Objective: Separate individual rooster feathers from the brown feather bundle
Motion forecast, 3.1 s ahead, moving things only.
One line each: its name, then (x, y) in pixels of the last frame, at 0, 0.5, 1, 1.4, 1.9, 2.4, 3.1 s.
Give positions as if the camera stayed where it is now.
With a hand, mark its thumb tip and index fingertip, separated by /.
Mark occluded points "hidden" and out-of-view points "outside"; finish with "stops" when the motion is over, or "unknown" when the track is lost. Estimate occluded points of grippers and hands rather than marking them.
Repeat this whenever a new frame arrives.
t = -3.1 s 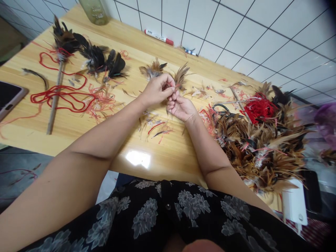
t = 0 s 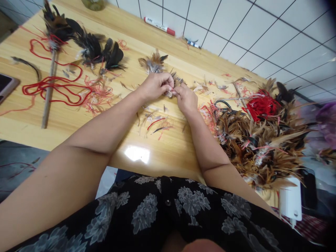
small brown feather bundle: (174, 85) (171, 82) (175, 82) (174, 76) (169, 73) (173, 80) (175, 84)
left hand: (170, 90)/(170, 88) (172, 79)/(161, 81) (173, 75)/(159, 77) (176, 73)/(163, 75) (168, 65)/(154, 68) (173, 80)/(164, 79) (179, 83)/(166, 79)
right hand: (171, 91)/(171, 96) (176, 89)/(179, 96) (177, 90)/(180, 97) (174, 81)/(179, 89) (178, 72)/(181, 83) (160, 91)/(167, 93) (171, 93)/(169, 96)

